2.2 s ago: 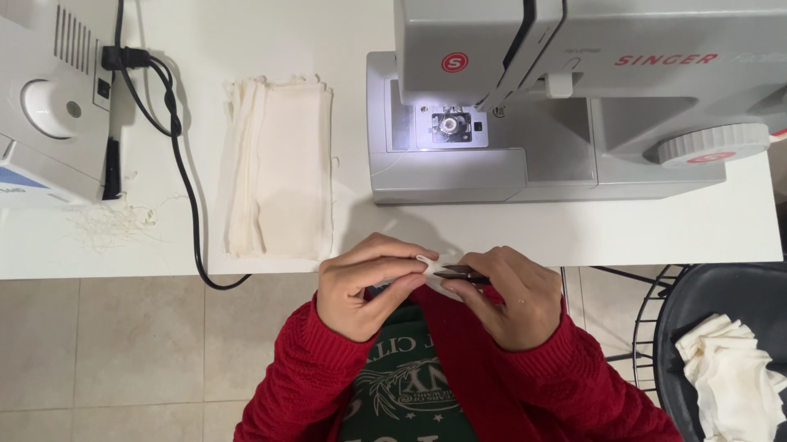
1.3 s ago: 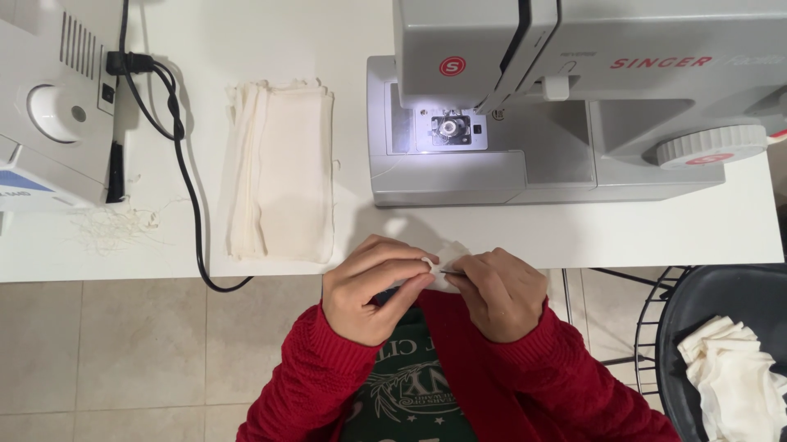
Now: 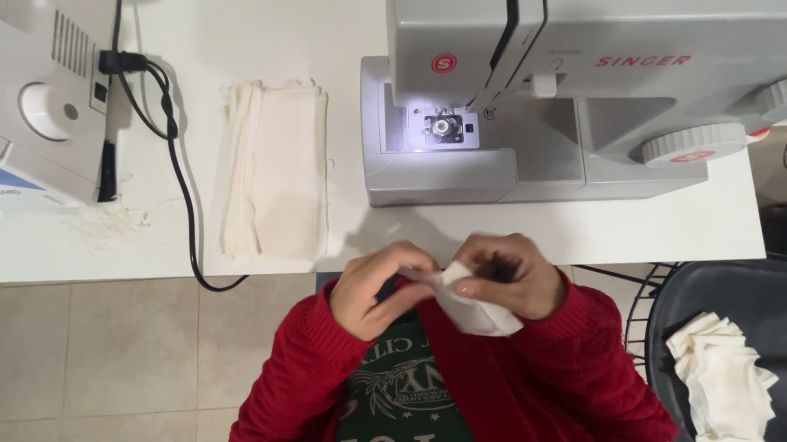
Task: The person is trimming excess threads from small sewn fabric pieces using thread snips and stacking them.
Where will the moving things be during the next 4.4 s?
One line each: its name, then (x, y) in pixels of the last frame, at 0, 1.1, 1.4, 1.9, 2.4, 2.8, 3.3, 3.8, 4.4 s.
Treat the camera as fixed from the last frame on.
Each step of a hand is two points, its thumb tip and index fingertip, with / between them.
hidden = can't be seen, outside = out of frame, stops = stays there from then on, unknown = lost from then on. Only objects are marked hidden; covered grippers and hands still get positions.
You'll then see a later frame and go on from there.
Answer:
black thread snips: (500, 266) outside outside (781, 409) (735, 366) (666, 362) (567, 311) (528, 358) (523, 329)
white sewn fabric piece: (471, 302) outside outside outside outside stops
cream sewn fabric piece: (730, 387) (730, 387) (730, 387) (730, 387) (745, 381) (734, 376) (599, 364) (544, 330) (554, 340)
left hand: (433, 282)/(434, 271) (490, 340)/(499, 330) (485, 309)/(488, 308) (499, 305)/(500, 306) (505, 309)/(508, 309) (600, 346)/(617, 316) (512, 322)/(509, 314) (488, 321)/(492, 307) (500, 327)/(500, 316)
right hand: (462, 288)/(462, 280) outside outside (772, 400)/outside (711, 354)/(719, 353) (630, 354)/(628, 336) (528, 306)/(532, 289) (544, 344)/(517, 377) (509, 337)/(511, 335)

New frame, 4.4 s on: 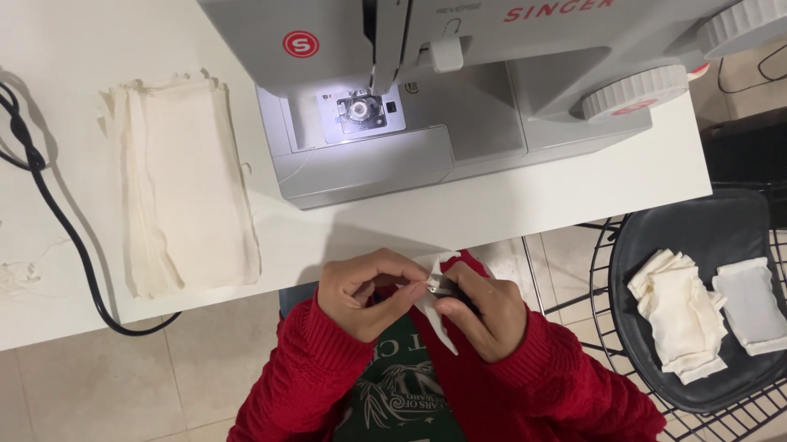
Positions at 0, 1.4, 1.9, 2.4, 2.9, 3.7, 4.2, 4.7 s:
black thread snips: (450, 290) (442, 285) (453, 301) (446, 299) (444, 297) (478, 284) (536, 254) (481, 272)
cream sewn fabric piece: (433, 303) (429, 300) (430, 298) (431, 300) (434, 298) (426, 296) (468, 262) (439, 280)
left hand: (424, 293)/(419, 282) (410, 293)/(419, 294) (418, 286)/(419, 277) (423, 291)/(421, 280) (426, 293)/(426, 281) (419, 295)/(434, 280) (414, 284)/(412, 256) (424, 291)/(426, 287)
right hand: (435, 301)/(442, 298) (433, 295)/(441, 304) (466, 294)/(464, 336) (455, 297)/(454, 336) (453, 291)/(457, 334) (428, 315)/(434, 281) (518, 244)/(519, 248) (438, 274)/(434, 267)

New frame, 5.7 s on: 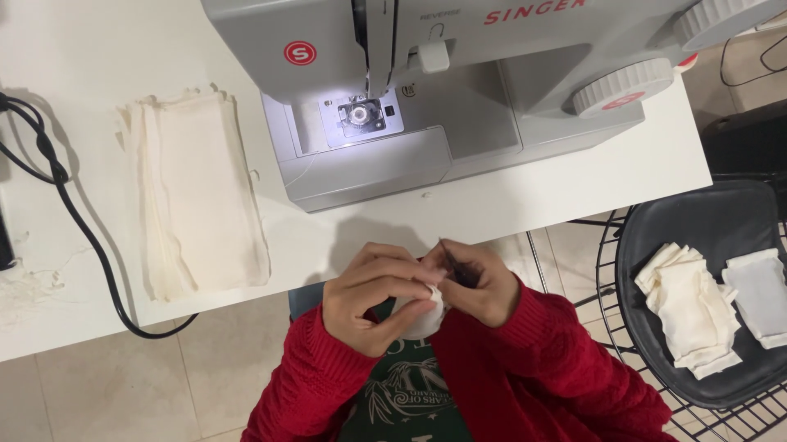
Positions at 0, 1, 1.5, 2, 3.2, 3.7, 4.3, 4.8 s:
black thread snips: (459, 266) (453, 283) (448, 283) (450, 286) (602, 235) (553, 281) (462, 322) (452, 308)
cream sewn fabric piece: (422, 311) (433, 293) (435, 288) (437, 283) (485, 275) (434, 293) (444, 276) (446, 272)
left hand: (434, 299)/(432, 296) (430, 282)/(427, 286) (433, 281)/(430, 286) (436, 286)/(432, 291) (420, 317)/(413, 296) (419, 290)/(422, 276) (429, 298)/(428, 287) (437, 304)/(435, 293)
right hand: (431, 283)/(423, 273) (440, 283)/(456, 274) (437, 286)/(450, 277) (435, 290)/(450, 279) (566, 229)/(566, 230) (583, 278)/(530, 278) (471, 306)/(459, 340) (462, 309)/(456, 333)

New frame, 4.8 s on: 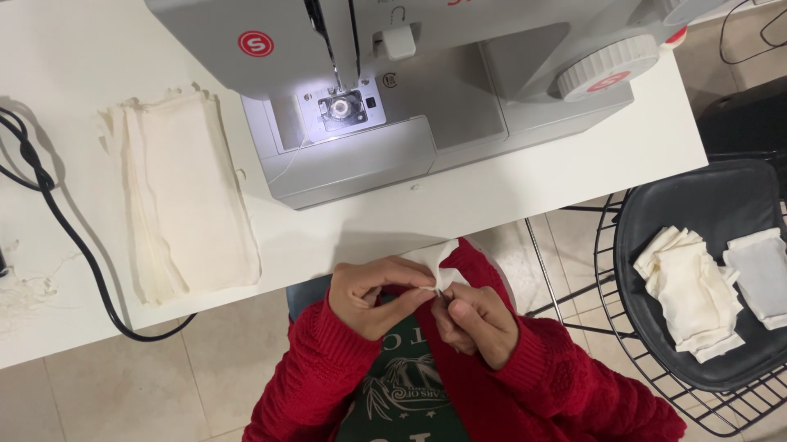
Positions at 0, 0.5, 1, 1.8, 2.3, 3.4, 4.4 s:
black thread snips: (445, 302) (444, 301) (447, 302) (512, 246) (468, 265) (441, 273) (459, 267)
cream sewn fabric piece: (437, 266) (436, 267) (440, 268) (430, 260) (419, 285) (421, 271) (448, 255)
left hand: (429, 298)/(426, 287) (431, 303)/(426, 290) (433, 305)/(429, 292) (409, 288)/(398, 282) (414, 291)/(408, 287) (417, 280)/(417, 279) (435, 257)/(442, 264)
right hand: (454, 303)/(450, 328) (454, 302)/(451, 329) (456, 300)/(457, 330) (476, 249)/(480, 244) (426, 267)/(418, 248) (424, 282)/(435, 277) (445, 273)/(452, 286)

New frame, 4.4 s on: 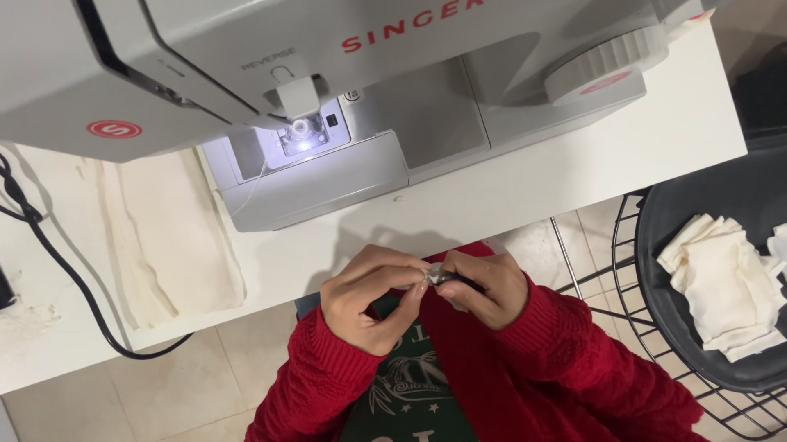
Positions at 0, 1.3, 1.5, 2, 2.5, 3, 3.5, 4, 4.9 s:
black thread snips: (453, 279) (452, 277) (451, 277) (447, 276) (437, 281) (440, 286) (521, 267) (648, 315) outside
cream sewn fabric piece: (434, 274) (428, 269) (427, 269) (431, 269) (435, 267) (434, 269) (471, 278) (543, 316) outside
left hand: (420, 276)/(427, 285) (412, 281)/(411, 280) (412, 284)/(411, 281) (411, 276)/(415, 281) (417, 282)/(417, 285) (420, 286)/(422, 291) (437, 310)/(442, 311) (398, 233)/(405, 220) (450, 291)/(465, 289)
right hand: (437, 287)/(447, 298) (436, 281)/(457, 270) (434, 282)/(455, 273) (431, 279)/(450, 267) (428, 284)/(448, 270) (428, 289)/(449, 274) (470, 304)/(461, 240) (602, 327)/(601, 317) outside

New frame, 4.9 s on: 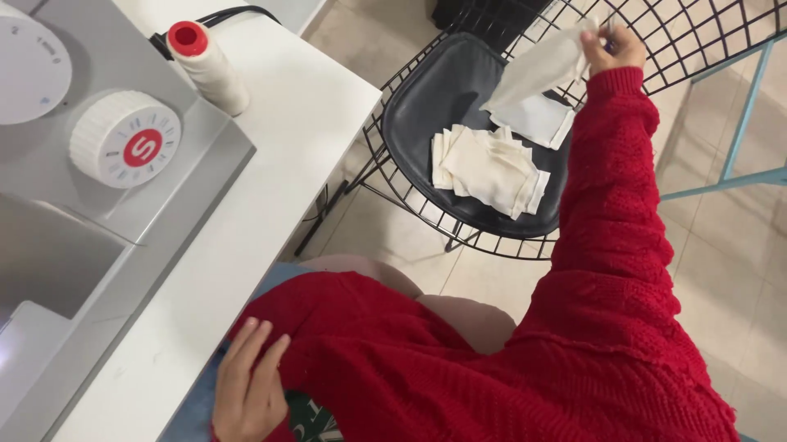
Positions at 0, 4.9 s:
left hand: (276, 356)/(287, 343) outside

